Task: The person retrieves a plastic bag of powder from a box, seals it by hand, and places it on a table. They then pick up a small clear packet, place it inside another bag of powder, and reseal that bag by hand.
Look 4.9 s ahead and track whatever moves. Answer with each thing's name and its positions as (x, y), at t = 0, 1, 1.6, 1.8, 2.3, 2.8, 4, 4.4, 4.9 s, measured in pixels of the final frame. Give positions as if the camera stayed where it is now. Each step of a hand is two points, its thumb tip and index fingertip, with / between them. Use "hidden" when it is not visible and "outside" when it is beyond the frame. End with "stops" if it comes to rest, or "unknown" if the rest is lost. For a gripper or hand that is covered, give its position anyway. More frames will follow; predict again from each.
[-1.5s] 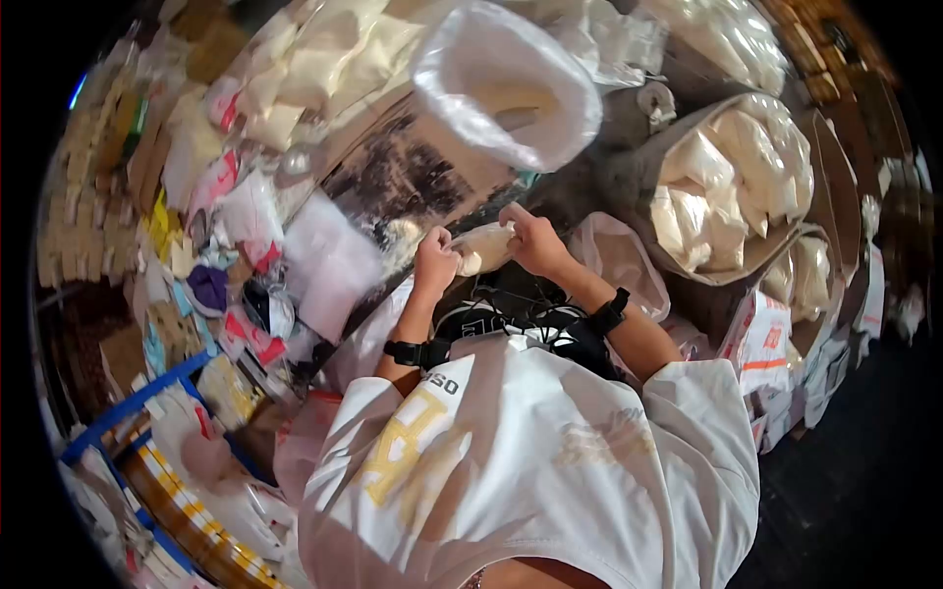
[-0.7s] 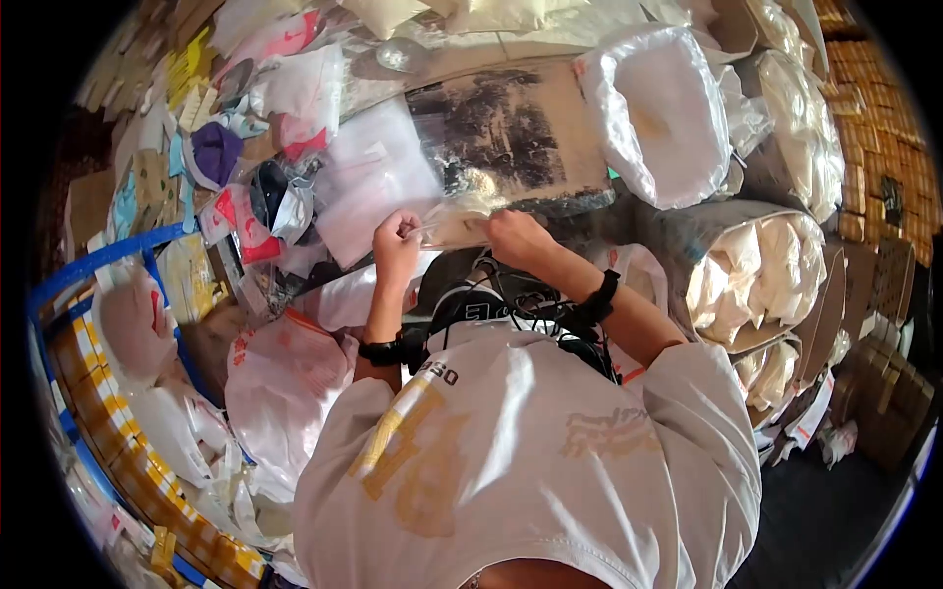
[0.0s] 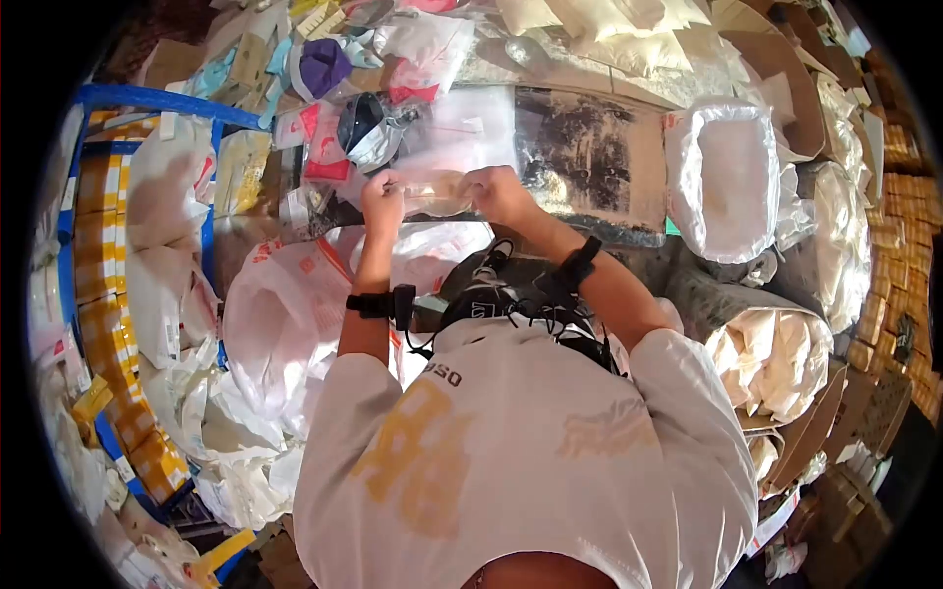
zip bag of cream powder: (436, 193) (440, 167) (434, 166) (425, 165) (434, 173) (427, 169) (426, 169) (429, 167) (439, 175)
left hand: (400, 186)/(407, 179) (423, 181)/(428, 175) (421, 180)/(420, 176) (416, 182)/(413, 180) (414, 191)/(412, 187) (402, 185)/(397, 178) (393, 179)/(392, 176) (406, 180)/(400, 174) (419, 194)/(412, 189)
right hand: (477, 189)/(462, 188) (466, 174)/(463, 169) (463, 178)/(465, 171) (437, 185)/(436, 161) (465, 184)/(465, 176) (463, 167)/(461, 165) (462, 158)/(466, 153) (460, 160)/(462, 152) (469, 167)/(471, 158)

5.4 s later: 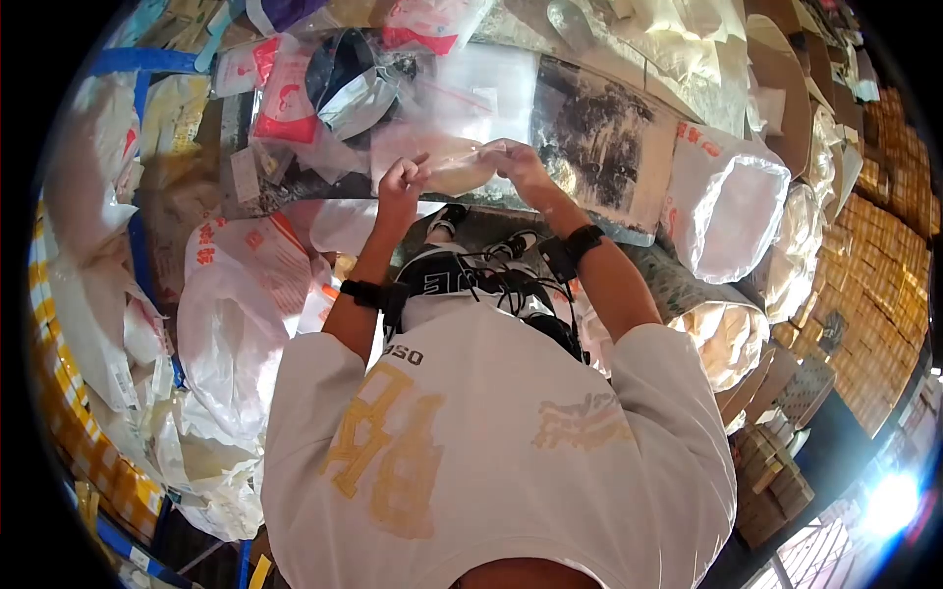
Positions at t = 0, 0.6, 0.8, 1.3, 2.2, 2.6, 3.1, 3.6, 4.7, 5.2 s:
zip bag of cream powder: (455, 168) (455, 167) (456, 167) (463, 165) (456, 160) (457, 162) (467, 160) (476, 169) (461, 168) (456, 164)
left hand: (429, 174)/(414, 181) (448, 177)/(442, 151) (456, 182)/(451, 152) (455, 174)/(450, 148) (434, 174)/(439, 167) (453, 173)/(442, 146) (468, 171)/(467, 154) (448, 161)/(448, 152) (447, 166)/(439, 148) (417, 139)/(420, 162)
right hand: (484, 156)/(479, 156) (489, 160)/(481, 139) (473, 183)/(473, 144) (477, 162)/(486, 122) (467, 189)/(454, 179) (482, 176)/(480, 174) (479, 174)/(483, 173) (498, 165)/(510, 164) (479, 163)/(464, 149) (479, 133)/(468, 137)

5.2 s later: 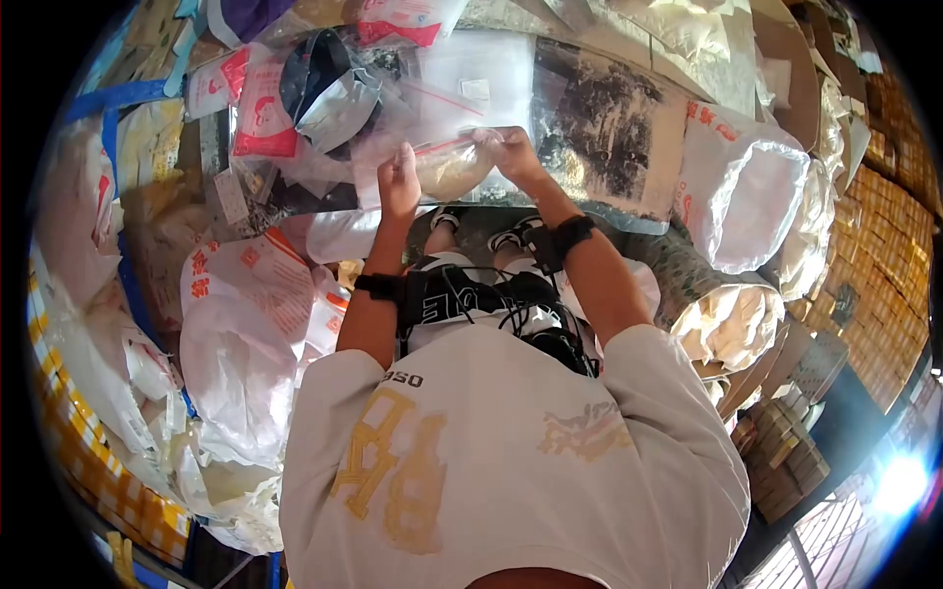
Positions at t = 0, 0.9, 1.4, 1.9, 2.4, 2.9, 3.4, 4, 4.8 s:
zip bag of cream powder: (452, 168) (482, 170) (483, 168) (475, 169) (469, 167) (462, 164) (458, 164) (454, 160) (456, 156)
left hand: (406, 145)/(413, 169) (488, 162)/(479, 142) (486, 151)/(476, 150) (476, 140)/(468, 141) (475, 132)/(462, 136) (470, 131)/(453, 132) (467, 127)/(449, 130) (455, 126)/(436, 129) (458, 126)/(448, 121)
right hand: (475, 133)/(462, 136) (498, 136)/(490, 140) (501, 131)/(491, 142) (492, 141)/(481, 140) (484, 128)/(477, 135) (476, 126)/(470, 132) (470, 120)/(466, 126) (464, 126)/(461, 121) (474, 118)/(469, 120)

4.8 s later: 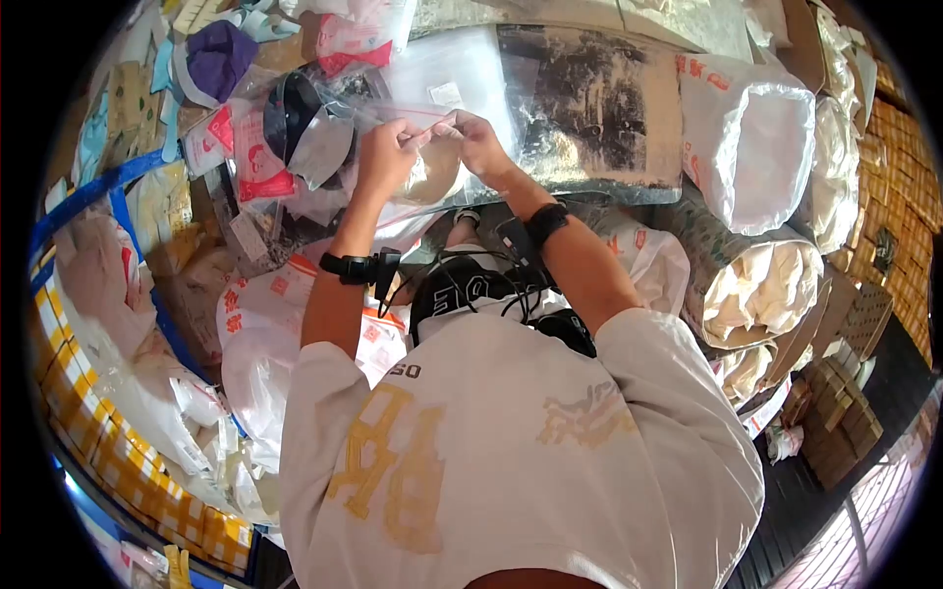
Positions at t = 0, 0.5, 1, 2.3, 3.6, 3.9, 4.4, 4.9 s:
zip bag of cream powder: (430, 168) (425, 167) (430, 179) (420, 174) (421, 172) (422, 175) (415, 174) (408, 178)
left hand: (424, 139)/(415, 135) (398, 150)/(396, 146) (428, 155)/(414, 139) (389, 165)/(380, 162) (391, 162)/(390, 155) (398, 158)/(395, 152) (373, 161)/(375, 158) (369, 164)/(376, 164)
right hand: (438, 128)/(435, 131) (436, 134)/(430, 133) (425, 147)/(419, 145) (432, 148)/(424, 147) (436, 143)/(431, 140) (436, 141)/(431, 138) (438, 136)/(434, 134) (408, 151)/(413, 146)

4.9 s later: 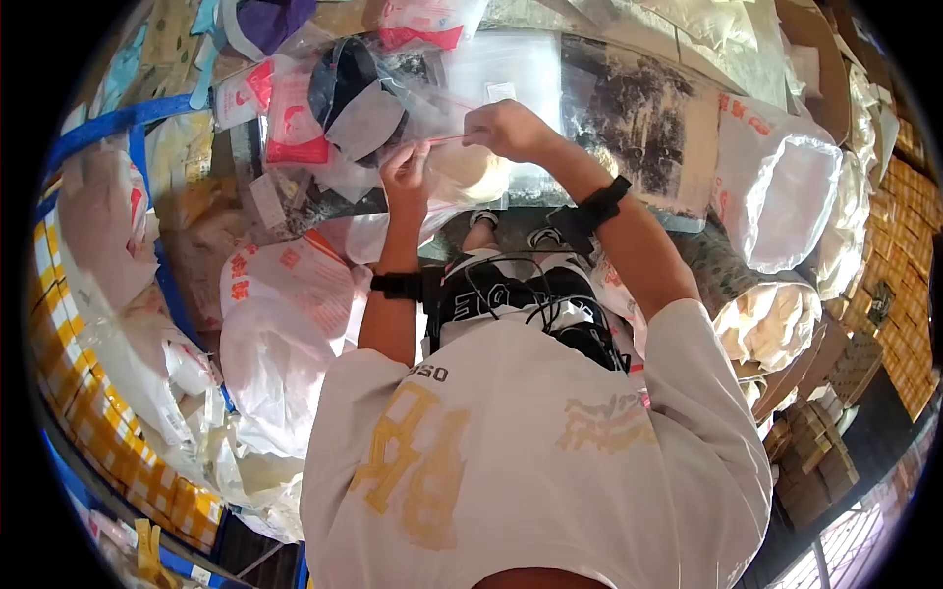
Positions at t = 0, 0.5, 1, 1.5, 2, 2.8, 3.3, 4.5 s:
zip bag of cream powder: (464, 166) (474, 162) (480, 170) (478, 164) (495, 172) (684, 271) (769, 346) (794, 297)
left hand: (425, 144)/(430, 145) (451, 151)/(449, 144) (473, 154)/(468, 148) (446, 128)/(447, 133) (478, 119)/(478, 123) (685, 267)/(683, 243) (747, 358)/(755, 336) (748, 245)/(742, 236)
right hand: (471, 139)/(475, 134) (499, 132)/(498, 125) (492, 154)/(488, 142) (482, 154)/(477, 134) (509, 142)/(493, 141) (705, 273)/(689, 252) (779, 361)/(783, 333) (801, 311)/(797, 295)

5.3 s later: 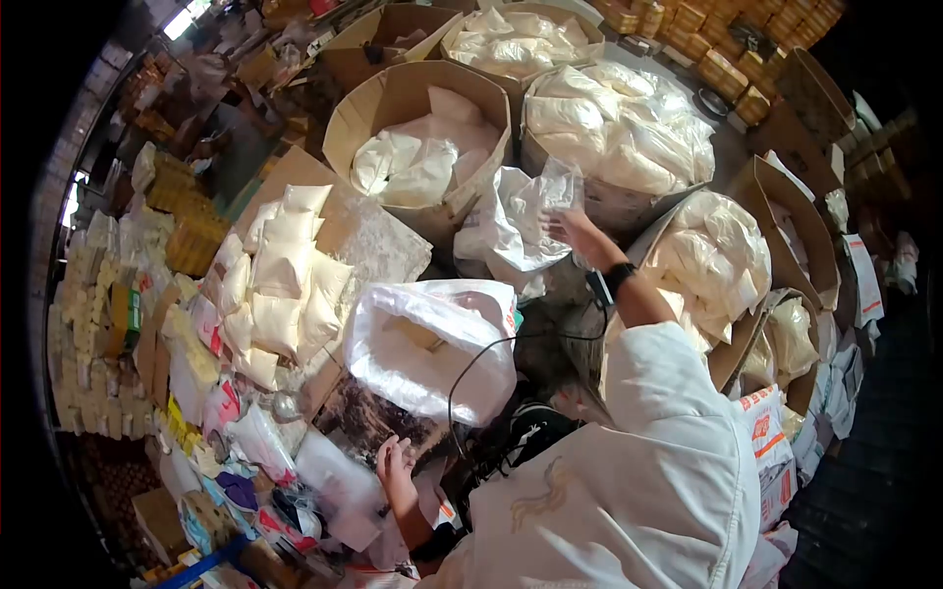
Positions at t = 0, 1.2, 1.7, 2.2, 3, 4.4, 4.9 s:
empty clear zip bag: hidden hidden hidden (348, 519) (338, 490) (406, 546) (358, 528)
left hand: (395, 446)/(395, 438) (362, 513)/(363, 507) (371, 531)/(381, 529) (361, 528)/(367, 526) (333, 487)/(328, 488) (369, 542)/(369, 529) (347, 543)/(334, 534)
right hand: (548, 210)/(542, 213) (605, 444)/(601, 437) (567, 456)/(564, 450) (508, 480)/(507, 473) (511, 509)/(510, 500) (402, 541)/(411, 546) (331, 540)/(339, 539)

